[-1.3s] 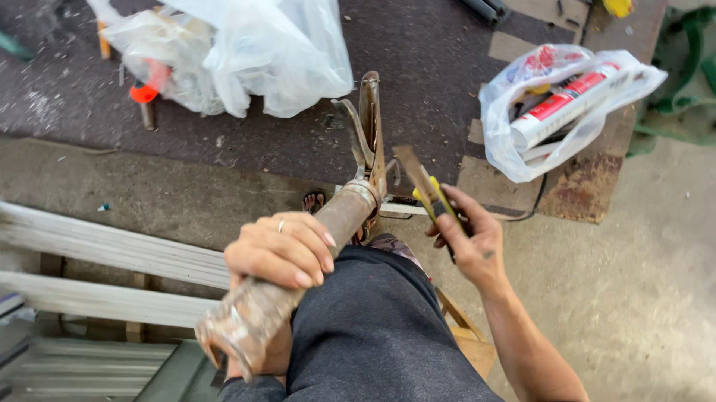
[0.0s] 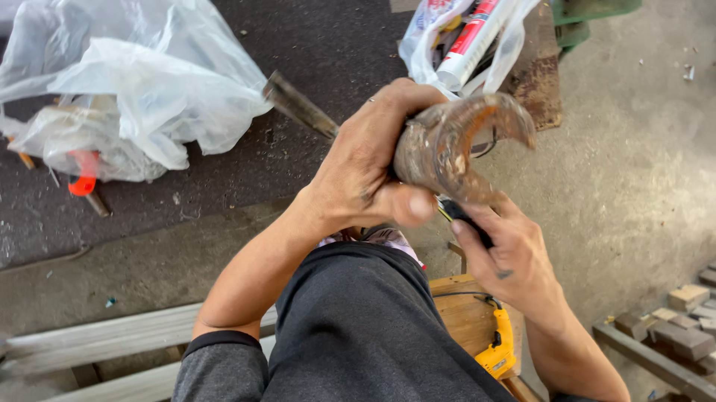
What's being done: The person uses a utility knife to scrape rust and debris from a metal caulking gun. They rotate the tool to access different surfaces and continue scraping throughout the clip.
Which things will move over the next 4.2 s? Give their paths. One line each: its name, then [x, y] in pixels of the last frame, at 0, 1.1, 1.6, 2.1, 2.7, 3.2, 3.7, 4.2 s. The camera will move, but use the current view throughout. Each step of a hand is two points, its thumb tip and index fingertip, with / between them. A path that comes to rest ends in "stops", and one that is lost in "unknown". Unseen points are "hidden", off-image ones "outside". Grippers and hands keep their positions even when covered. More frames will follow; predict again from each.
rusty metal caulking gun: [425, 145] [365, 139] [357, 101] [325, 161] [312, 146] [368, 135] [389, 113] [483, 103]
yellow and black utility knife: [461, 218] [402, 184] [391, 175] [399, 179] [395, 173] [396, 184] [419, 156] hidden
left hand: [423, 227]/[430, 120] [382, 182]/[375, 101] [359, 164]/[338, 60] [370, 207]/[345, 122] [344, 190]/[338, 115] [386, 197]/[353, 110] [379, 151]/[402, 79] [463, 145]/[494, 58]
right hand: [458, 223]/[451, 190] [407, 219]/[398, 188] [388, 207]/[388, 180] [411, 204]/[386, 178] [395, 207]/[382, 177] [396, 223]/[402, 207] [426, 184]/[417, 154] [454, 195]/[458, 196]

